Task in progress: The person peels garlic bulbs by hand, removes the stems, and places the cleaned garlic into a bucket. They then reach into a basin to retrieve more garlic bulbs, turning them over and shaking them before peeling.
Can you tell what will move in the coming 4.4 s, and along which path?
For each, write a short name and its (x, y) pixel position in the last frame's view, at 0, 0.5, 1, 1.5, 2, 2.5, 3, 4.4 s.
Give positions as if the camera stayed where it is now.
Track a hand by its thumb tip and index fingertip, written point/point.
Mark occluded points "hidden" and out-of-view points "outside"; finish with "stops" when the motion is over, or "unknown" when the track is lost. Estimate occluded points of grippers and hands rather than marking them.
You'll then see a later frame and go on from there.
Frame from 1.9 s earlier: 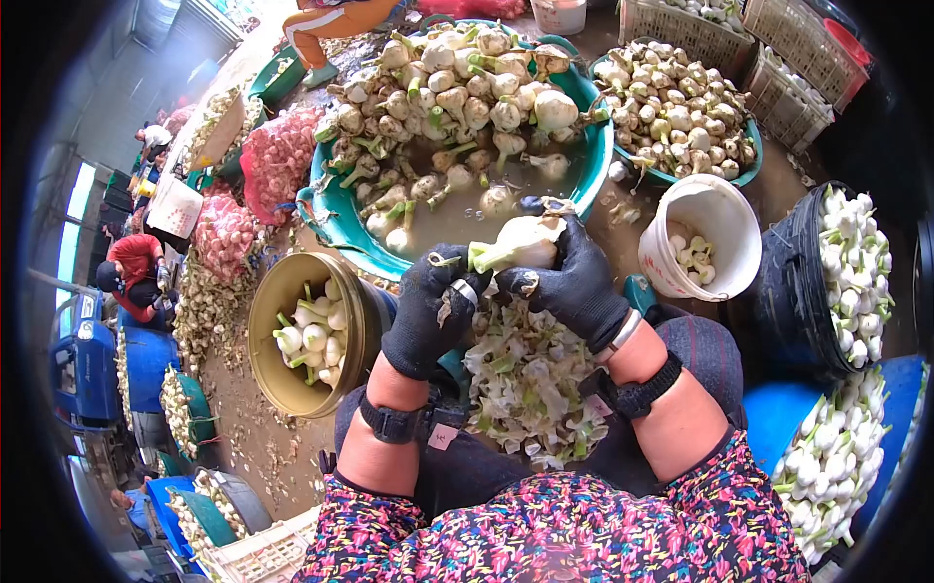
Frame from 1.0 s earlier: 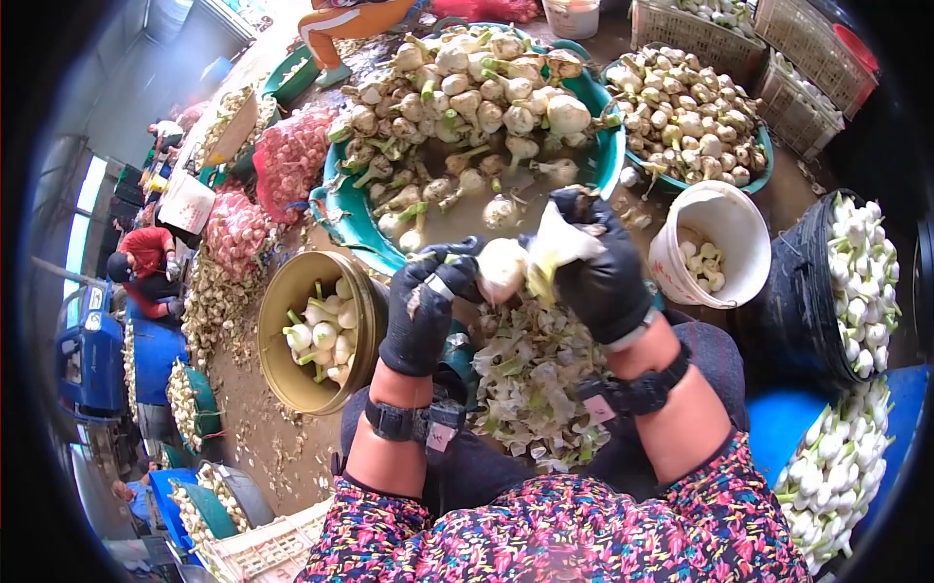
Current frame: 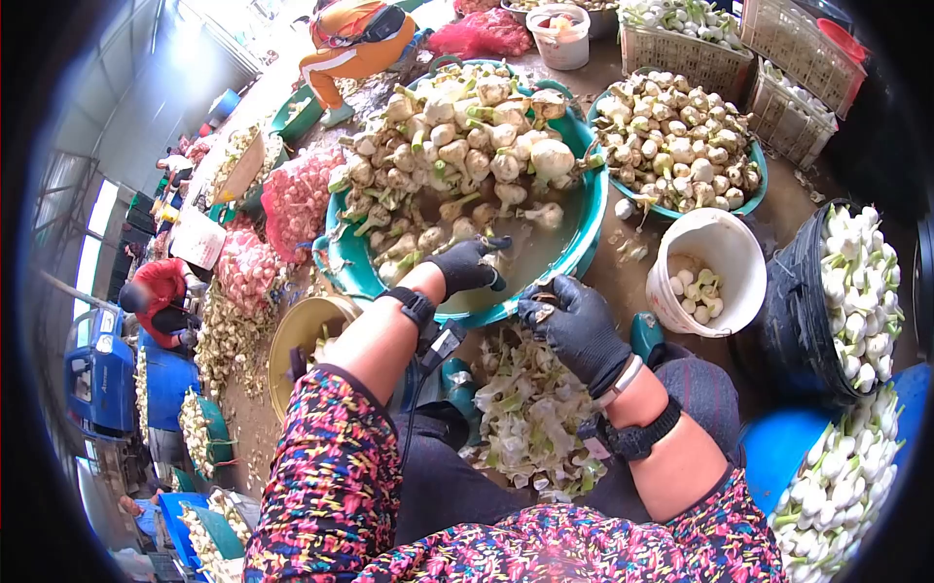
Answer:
round garlic bulb: (492, 264) (471, 318) (447, 328) (454, 344) (457, 357) (456, 355) (471, 349) (453, 357)
left hand: (493, 275)/(512, 250) (478, 325)/(486, 289) (472, 335)/(470, 291) (482, 353)/(480, 309) (483, 368)/(482, 304) (495, 374)/(475, 297) (505, 369)/(490, 296) (483, 370)/(469, 290)
right hand: (523, 303)/(525, 299) (495, 319)/(490, 287) (497, 324)/(494, 309) (497, 327)/(500, 320) (501, 323)/(497, 295) (524, 349)/(519, 353) (506, 345)/(505, 328) (500, 327)/(500, 314)

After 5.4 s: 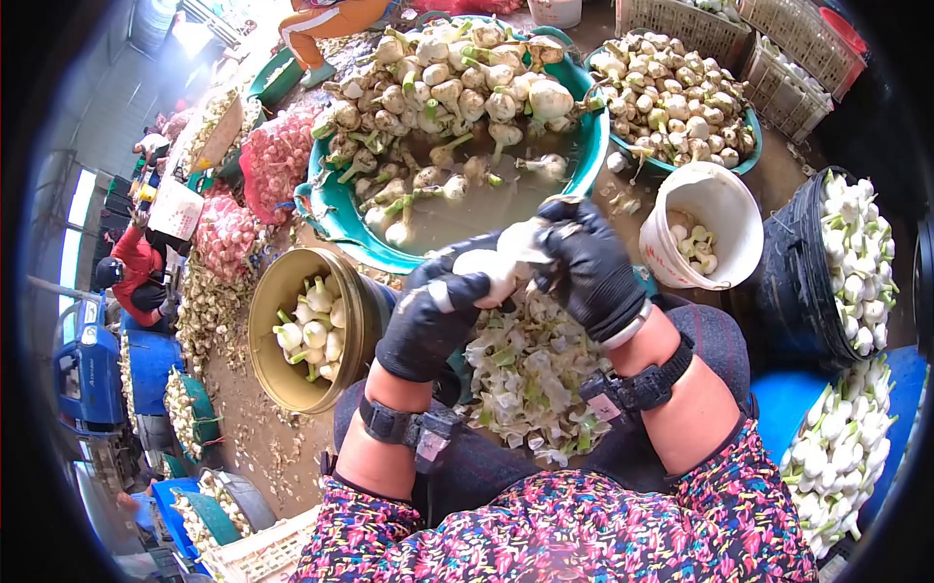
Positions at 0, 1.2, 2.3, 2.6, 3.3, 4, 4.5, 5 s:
round garlic bulb: (483, 277) (496, 271) (496, 271) (344, 273) hidden hidden hidden hidden
garlic bulb with long stem: hidden hidden hidden hidden (455, 199) (542, 222) (512, 245) (507, 253)
left hand: (493, 286)/(509, 242) (473, 273)/(498, 227) (467, 268)/(503, 237) (326, 277)/(351, 256) (437, 210)/(447, 188) (459, 279)/(470, 271) (478, 264)/(479, 247) (465, 262)/(477, 243)
right hand: (542, 232)/(541, 215) (549, 223)/(550, 227) (538, 223)/(536, 223) (543, 256)/(549, 251) (567, 231)/(557, 190) (525, 243)/(533, 197) (496, 276)/(508, 211) (501, 265)/(499, 220)

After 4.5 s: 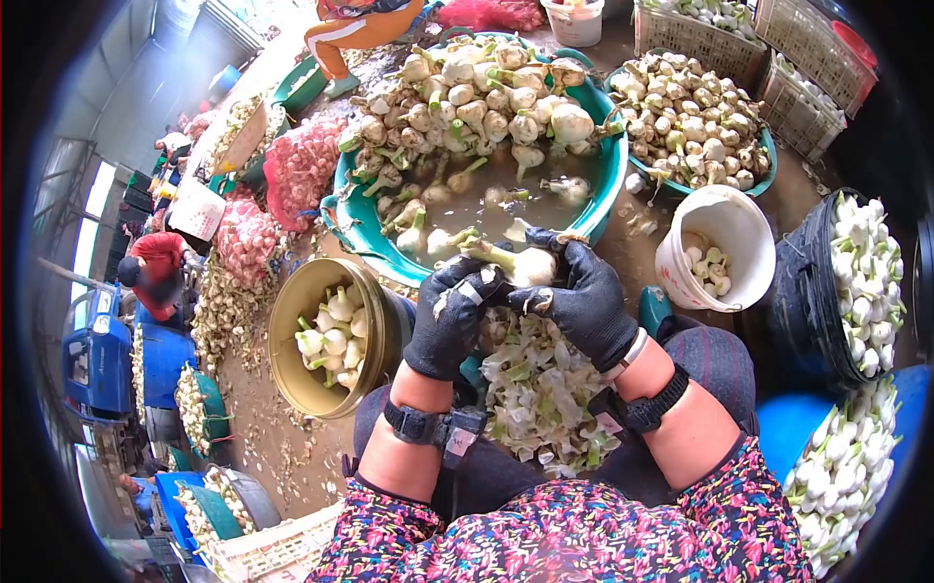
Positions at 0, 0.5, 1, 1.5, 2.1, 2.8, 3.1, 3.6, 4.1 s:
garlic bulb with long stem: (533, 268) (527, 275) (525, 314) (522, 303) (503, 288) (484, 274) (351, 270) hidden hidden
garlic bulb with green stem: (439, 242) (439, 242) (439, 242) (439, 242) (439, 242) (439, 242) (439, 242) (493, 238) (523, 275)
left hand: (500, 284)/(502, 268) (488, 283)/(500, 265) (487, 302)/(499, 282) (491, 307)/(502, 284) (473, 288)/(479, 271) (475, 281)/(477, 249) (322, 273)/(328, 258) (471, 247)/(489, 232) (499, 279)/(504, 257)
right hand: (517, 297)/(530, 235) (521, 286)/(521, 243) (529, 271)/(499, 297) (529, 266)/(506, 283) (527, 301)/(529, 275) (536, 380)/(531, 371) (540, 355)/(545, 345) (541, 299)/(548, 282) (503, 303)/(518, 234)

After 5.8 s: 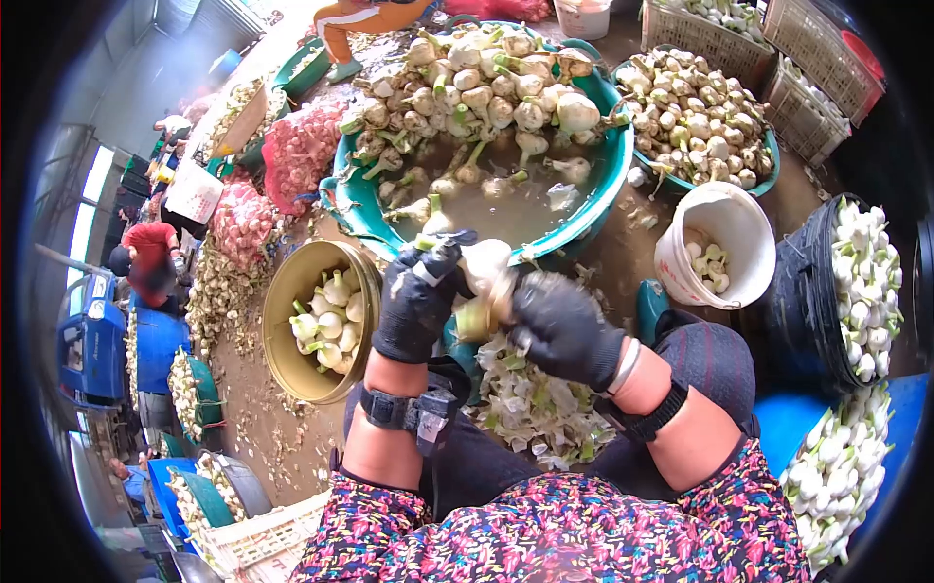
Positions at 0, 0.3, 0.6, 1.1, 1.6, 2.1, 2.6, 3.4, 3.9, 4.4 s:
garlic bulb with green stem: (486, 264) (486, 263) (333, 277) hidden hidden hidden hidden hidden hidden hidden
small garlic bulb with green stem: (495, 187) (495, 187) (495, 187) (515, 172) (527, 246) (541, 245) (528, 263) (538, 258) (535, 277) (545, 288)
left hand: (461, 263)/(471, 242) (459, 256)/(477, 244) (316, 253)/(320, 248) (507, 199)/(518, 172) (497, 252)/(524, 226) (490, 273)/(501, 252) (500, 265)/(509, 245) (504, 268)/(514, 254) (503, 287)/(513, 268) (507, 289)/(521, 265)
right hand: (510, 331)/(500, 308) (527, 325)/(538, 302) (526, 295)/(537, 286) (531, 292)/(538, 281) (511, 273)/(531, 208) (530, 264)/(539, 218) (544, 240)/(521, 249) (533, 267)/(534, 234) (546, 247)/(524, 251) (547, 252)/(529, 271)

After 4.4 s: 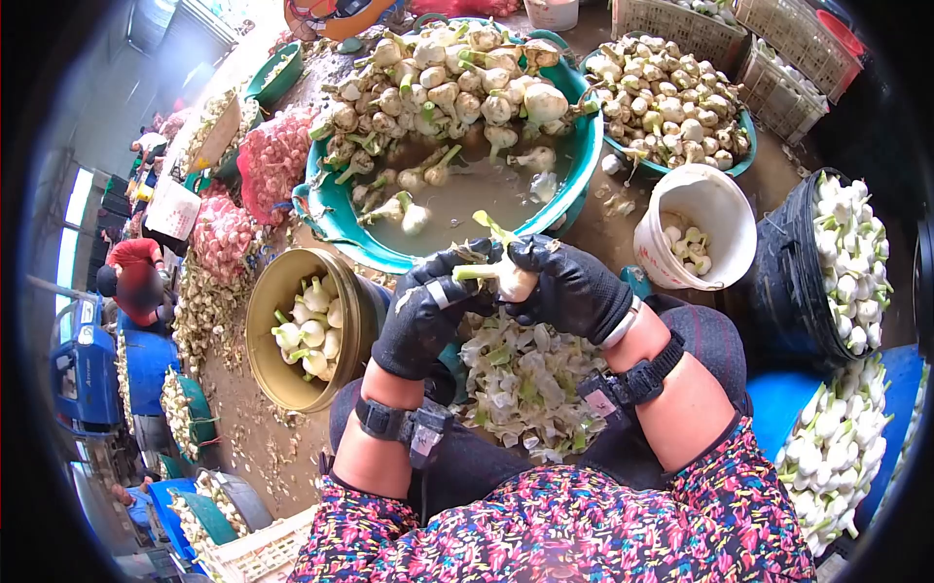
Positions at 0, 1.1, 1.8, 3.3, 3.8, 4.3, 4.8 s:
small garlic bulb with green stem: (515, 280) (491, 270) (484, 264) (533, 278) (682, 221) stops
garlic bulb with thick stem: (416, 220) (416, 220) (416, 220) (416, 220) (417, 212) (464, 231) (491, 262)
left hand: (478, 283)/(490, 258) (465, 268)/(472, 250) (448, 270)/(450, 246) (495, 285)/(506, 276) (400, 215)/(417, 193) (433, 246)/(439, 231) (452, 267)/(464, 254)
right hand: (517, 243)/(500, 264) (502, 284)/(496, 253) (510, 282)/(508, 269) (518, 296)/(503, 249) (588, 216)/(602, 191) (497, 277)/(494, 206) (487, 283)/(485, 229)

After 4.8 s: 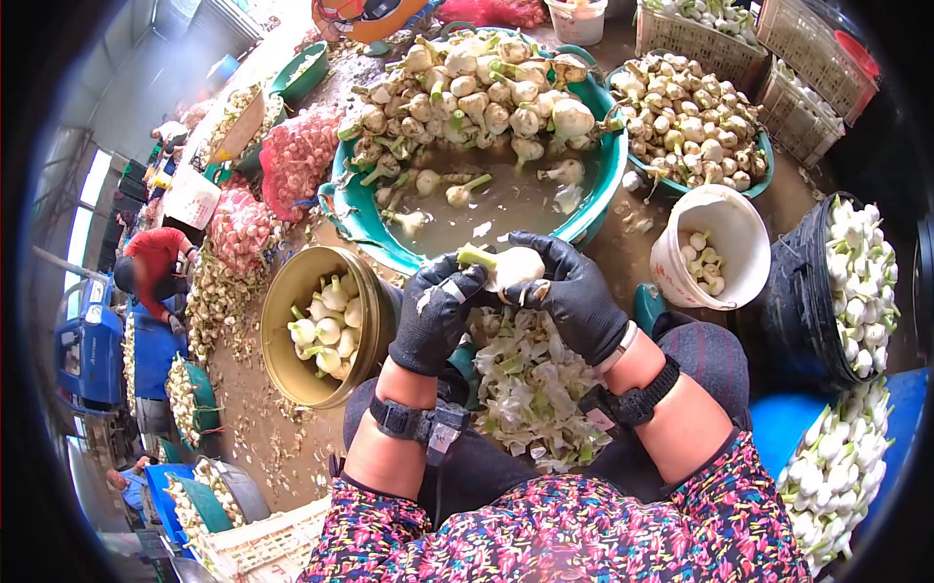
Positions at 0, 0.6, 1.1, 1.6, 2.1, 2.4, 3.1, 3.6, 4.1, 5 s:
garlic bulb with thick stem: (518, 271) (520, 284) (515, 331) (518, 301) (436, 257) (331, 305) hidden hidden hidden hidden
garlic bulb with long green stem: (457, 195) (457, 195) (457, 195) (457, 195) (457, 195) (457, 195) (491, 198) (519, 262) (516, 266) (531, 263)
left hand: (481, 274)/(491, 262) (482, 288)/(494, 272) (505, 311)/(502, 290) (482, 300)/(493, 287) (394, 266)/(402, 244) (310, 260)/(320, 256) (485, 198)/(490, 196) (490, 280)/(496, 266) (489, 284)/(496, 274) (491, 289)/(508, 264)
right hand: (513, 291)/(513, 239) (534, 253)/(506, 256) (522, 285)/(491, 304) (529, 256)/(522, 251) (518, 308)/(527, 286) (536, 266)/(540, 263) (550, 256)/(551, 227) (512, 291)/(516, 237) (511, 286)/(507, 238) (510, 276)/(518, 257)

